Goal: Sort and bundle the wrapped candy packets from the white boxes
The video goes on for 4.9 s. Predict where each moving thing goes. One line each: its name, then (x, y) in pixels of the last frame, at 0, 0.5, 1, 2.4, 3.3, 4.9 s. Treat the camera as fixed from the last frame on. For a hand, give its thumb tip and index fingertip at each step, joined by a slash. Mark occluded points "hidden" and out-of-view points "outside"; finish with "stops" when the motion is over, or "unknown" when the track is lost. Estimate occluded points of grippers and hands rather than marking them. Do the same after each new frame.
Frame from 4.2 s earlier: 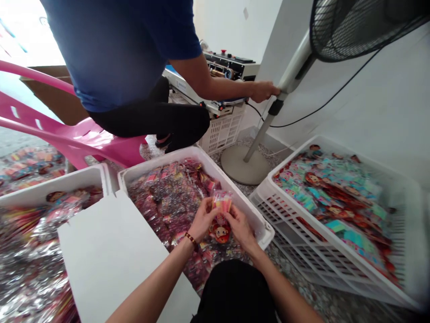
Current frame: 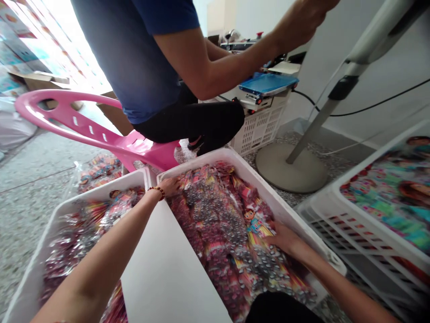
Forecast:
bundle of candy packets with blue cartoon figures: (257, 228) (257, 228) (253, 222) (244, 216) (243, 213) (231, 192)
left hand: (183, 184)/(180, 183) (208, 189)/(209, 186) unknown
right hand: (263, 237)/(265, 231) (267, 241)/(268, 236) (266, 237)/(267, 227) (263, 228)/(263, 217) (265, 244)/(256, 212) (234, 208)/(236, 199)

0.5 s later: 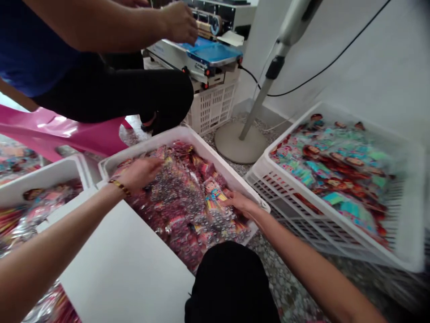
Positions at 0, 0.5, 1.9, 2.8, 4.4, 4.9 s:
bundle of candy packets with blue cartoon figures: (215, 197) (210, 193) (201, 190) (200, 187) (189, 171) (152, 153)
right hand: (218, 204)/(220, 201) (214, 201)/(217, 193) (211, 193)/(212, 185) (212, 206)/(206, 183) (187, 183)/(190, 175) (152, 159)/(151, 157)

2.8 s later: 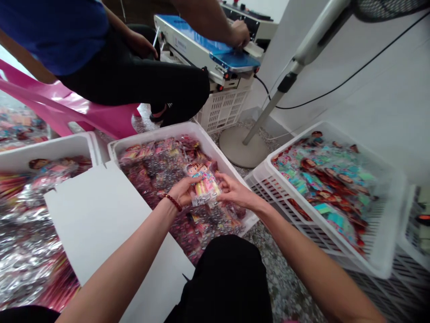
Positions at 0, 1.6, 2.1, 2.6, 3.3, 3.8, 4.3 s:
bundle of candy packets with blue cartoon figures: (203, 182) (194, 165) (161, 143) (166, 148) hidden hidden hidden
left hand: (204, 179)/(207, 177) (194, 163)/(193, 159) (158, 140)/(151, 137) (161, 149)/(159, 151) (172, 148)/(173, 146) (207, 206)/(210, 204) (211, 198)/(211, 202)
right hand: (216, 197)/(212, 177) (195, 175)/(197, 168) (163, 148)/(162, 146) unknown

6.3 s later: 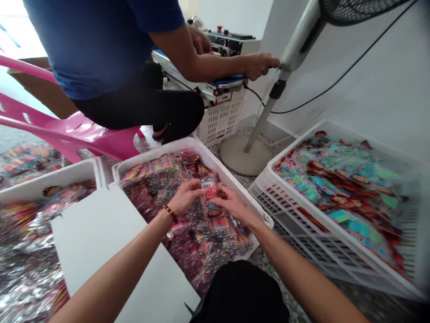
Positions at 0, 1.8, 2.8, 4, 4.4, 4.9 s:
small bundle of pink cartoon candy packets: (212, 197) (209, 201) (149, 167) hidden hidden hidden
left hand: (211, 190)/(206, 191) (209, 200)/(209, 193) (149, 167)/(147, 165) (156, 175)/(150, 159) (155, 169)/(152, 157) (152, 167)/(153, 159)
right hand: (211, 199)/(208, 194) (214, 205)/(211, 202) (154, 164)/(147, 165) unknown

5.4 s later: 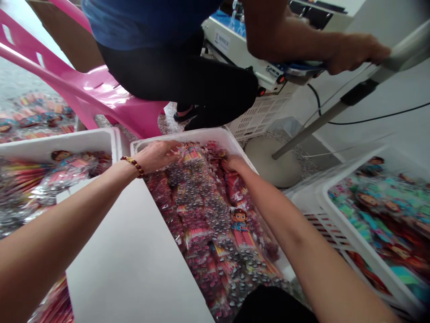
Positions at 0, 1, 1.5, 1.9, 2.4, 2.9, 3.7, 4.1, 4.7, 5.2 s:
bundle of yellow and red cartoon candy packets: hidden (233, 178) (232, 180) (240, 185) (238, 184) (239, 185) (239, 193) (239, 195) (237, 196) (232, 201)
left hand: (180, 156)/(181, 147) (241, 187)/(242, 173) (242, 191)/(230, 176) (236, 185)/(232, 177) (227, 178)/(221, 181) (234, 186)/(230, 176) (230, 176)/(226, 179) (230, 181)/(222, 187) (234, 183)/(225, 178) (231, 178)/(222, 179)
right hand: (223, 168)/(227, 166) (263, 150)/(255, 153) (232, 185)/(233, 175) (242, 183)/(239, 176) (244, 182)/(242, 174) (245, 182)/(244, 174) (244, 187)/(241, 179) (248, 188)/(241, 180) (240, 187)/(235, 179) (233, 190)/(230, 180)

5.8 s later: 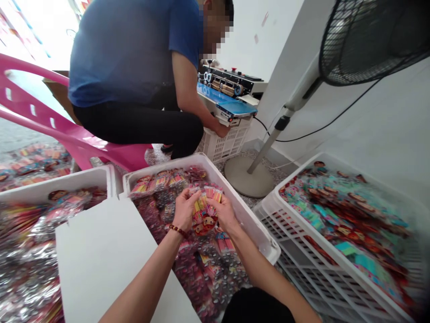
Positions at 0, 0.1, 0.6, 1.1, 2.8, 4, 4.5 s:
bundle of yellow and red cartoon candy packets: (206, 210) (204, 210) (205, 215) (203, 215) (215, 210) (209, 228) (171, 163)
left hand: (202, 192)/(197, 193) (199, 192)/(195, 195) (203, 206)/(199, 197) (199, 198)/(199, 199) (215, 214)/(212, 207) (204, 225)/(213, 215) (145, 174)/(147, 174)
right hand: (207, 199)/(206, 195) (205, 202)/(203, 199) (202, 207)/(205, 202) (205, 205)/(204, 203) (217, 203)/(218, 198) (224, 223)/(214, 219) (183, 162)/(180, 163)

